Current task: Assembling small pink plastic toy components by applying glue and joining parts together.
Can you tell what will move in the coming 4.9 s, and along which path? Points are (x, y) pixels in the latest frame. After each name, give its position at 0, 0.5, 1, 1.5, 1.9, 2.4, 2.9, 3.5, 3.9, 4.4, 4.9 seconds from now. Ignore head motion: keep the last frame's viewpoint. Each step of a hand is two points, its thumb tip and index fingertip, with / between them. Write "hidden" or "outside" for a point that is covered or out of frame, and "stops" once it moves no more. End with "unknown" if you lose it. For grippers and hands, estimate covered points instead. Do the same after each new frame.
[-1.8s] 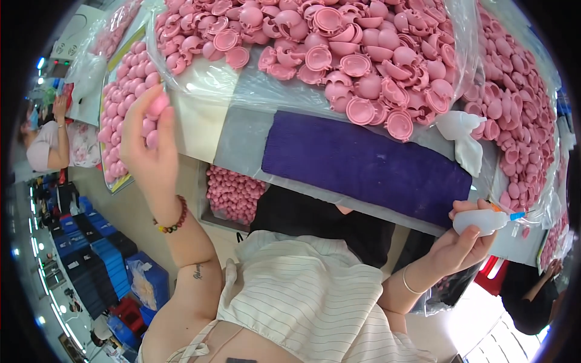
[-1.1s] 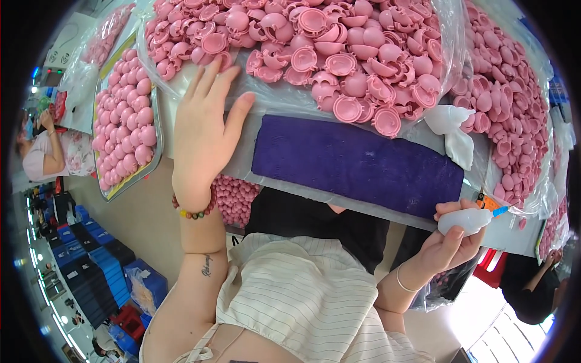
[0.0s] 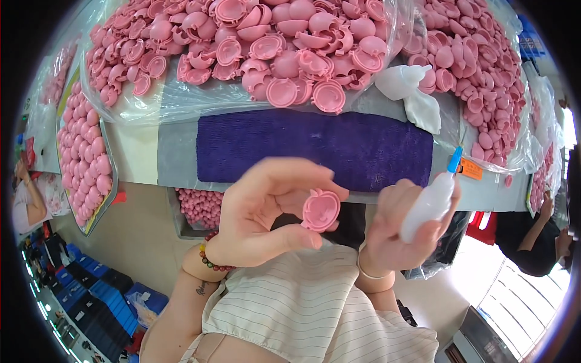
white glue bottle with blue nozzle: (429, 206) (399, 268) (401, 259) (403, 256) (472, 216) (499, 184) stops
pink rimmed half shell: (320, 210) (329, 201) (327, 205) (322, 203) (320, 210) (317, 222) (304, 231) (329, 205) (336, 210) (333, 194) (312, 215)
pink domed half shell: hidden hidden hidden hidden hidden hidden hidden (386, 160) (347, 212) (333, 207) (314, 219)
left hand: (323, 248)/(324, 180) (320, 224)/(320, 164) (317, 231)/(320, 169) (318, 236)/(316, 180) (306, 228)/(320, 176) (295, 225)/(326, 188) (256, 238)/(309, 191) (313, 239)/(321, 176) (330, 233)/(339, 185) (337, 242)/(338, 172) (308, 271)/(318, 192)
right hand: (429, 235)/(425, 183) (391, 329)/(390, 226) (395, 317)/(393, 212) (380, 300)/(394, 215) (475, 227)/(494, 200) (491, 182)/(506, 189) (473, 124)/(473, 113) (388, 178)/(406, 157) (344, 222)/(361, 195) (391, 216)/(413, 216) (493, 183)/(502, 189)

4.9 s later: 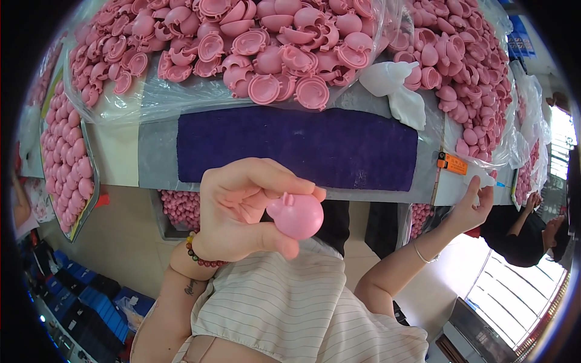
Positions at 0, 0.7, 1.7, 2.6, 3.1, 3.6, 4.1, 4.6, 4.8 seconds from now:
white glue bottle with blue nozzle: (479, 178) (424, 181) (416, 185) (378, 227) (378, 218) (424, 258) (398, 266) (405, 257) (404, 255)
pink rimmed half shell: (296, 214) (242, 228) hidden hidden hidden hidden hidden hidden hidden
pink domed half shell: (298, 218) (242, 228) hidden hidden hidden hidden hidden hidden hidden
pink rimmed half shell: (123, 83) (123, 83) (123, 83) (315, 206) (310, 211) (309, 204) (312, 208) (311, 213) (308, 211)
left hand: (295, 270)/(302, 190) (222, 276)/(258, 198) (106, 108)/(94, 89) (309, 225)/(324, 172) (307, 249)/(300, 196) (303, 240)/(301, 165) (305, 236)/(302, 174) (307, 246)/(305, 183) (307, 243)/(304, 186)
right hand: (478, 178)/(487, 183) (438, 197)/(420, 151) (418, 195)/(409, 159) (368, 254)/(361, 203) (387, 246)/(358, 197) (429, 310)/(436, 231) (393, 327)/(386, 226) (407, 323)/(402, 221) (404, 322)/(399, 218)

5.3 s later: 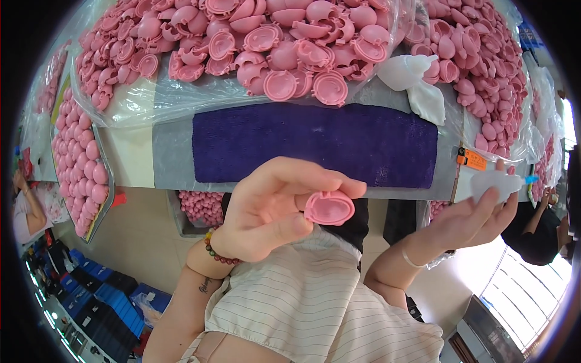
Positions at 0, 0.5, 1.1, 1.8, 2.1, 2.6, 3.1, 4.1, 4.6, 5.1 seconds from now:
white glue bottle with blue nozzle: (496, 185) (497, 167) (500, 172) (500, 172) (500, 172) (500, 172) (500, 172) (497, 167) (444, 179) (439, 182)
pink rimmed half shell: (329, 209) (323, 210) (328, 223) (328, 217) (323, 213) (330, 200) (336, 201) (306, 215) (284, 230) hidden
pink domed half shell: hidden hidden hidden (461, 123) (382, 182) (367, 203) (349, 204) (307, 222) (275, 235) hidden
left hand: (308, 228)/(330, 174) (295, 214)/(333, 167) (327, 258)/(334, 199) (326, 250)/(334, 193) (319, 252)/(325, 190) (325, 226)/(326, 171) (330, 217)/(337, 174) (305, 259)/(316, 187) (279, 287)/(290, 215) (76, 169)/(66, 159)
right hand: (502, 192)/(513, 184) (490, 168)/(504, 171) (469, 122)/(474, 103) (454, 116)/(462, 101) (395, 183)/(390, 167) (359, 214)/(381, 173) (340, 224)/(363, 185) (495, 166)/(500, 166) (447, 194)/(441, 144) (443, 195)/(434, 149)

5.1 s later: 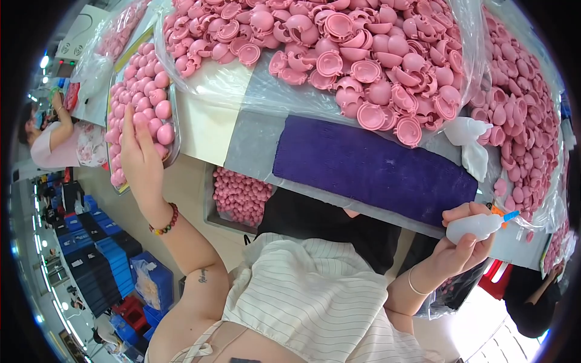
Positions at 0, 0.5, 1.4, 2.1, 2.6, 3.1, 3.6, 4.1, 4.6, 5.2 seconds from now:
white glue bottle with blue nozzle: (474, 227) (473, 228) (452, 242) (455, 287) (459, 277) (461, 275) (523, 242) (516, 229) stops
pink rimmed half shell: hidden hidden (396, 222) (397, 226) (396, 227) (390, 226) (385, 232) (391, 230) (392, 228) (398, 227)
pink domed half shell: (500, 187) (500, 187) (500, 187) (500, 187) (500, 187) (500, 187) (500, 187) (500, 187) (502, 184) (413, 231)
left hand: (143, 117)/(133, 104) (209, 95)/(204, 58) (385, 245)/(404, 217) (379, 247)/(400, 198) (382, 254)/(394, 198) (378, 250)/(395, 211) (367, 237)/(385, 196) (380, 252)/(390, 199) (379, 262)/(390, 204) (389, 245)/(405, 214)
right hand: (475, 239)/(474, 201) (470, 238)/(471, 203) (435, 266)/(439, 218) (420, 349)/(440, 265) (429, 342)/(448, 256) (436, 338)/(452, 252) (525, 241)/(532, 251) (516, 233)/(527, 244) (501, 188)/(508, 177) (393, 246)/(419, 221)

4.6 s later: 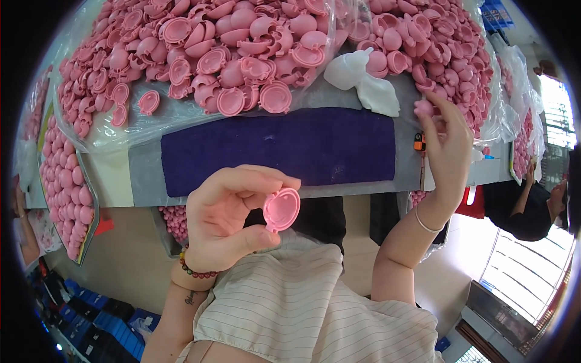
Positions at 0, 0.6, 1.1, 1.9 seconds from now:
white glue bottle with blue nozzle: (477, 154) (477, 154) (477, 154) (462, 181)
pink rimmed half shell: (281, 209) (298, 203) (286, 207) (268, 218)
pink domed half shell: (424, 109) (311, 203) (288, 215) (269, 218)
left hand: (281, 250)/(270, 184) (299, 224)/(297, 187) (296, 249)/(290, 173) (242, 270)/(286, 195)
right hand: (428, 114)/(432, 100) (304, 223)/(317, 188) (429, 204)/(443, 194) (469, 193)/(470, 158)

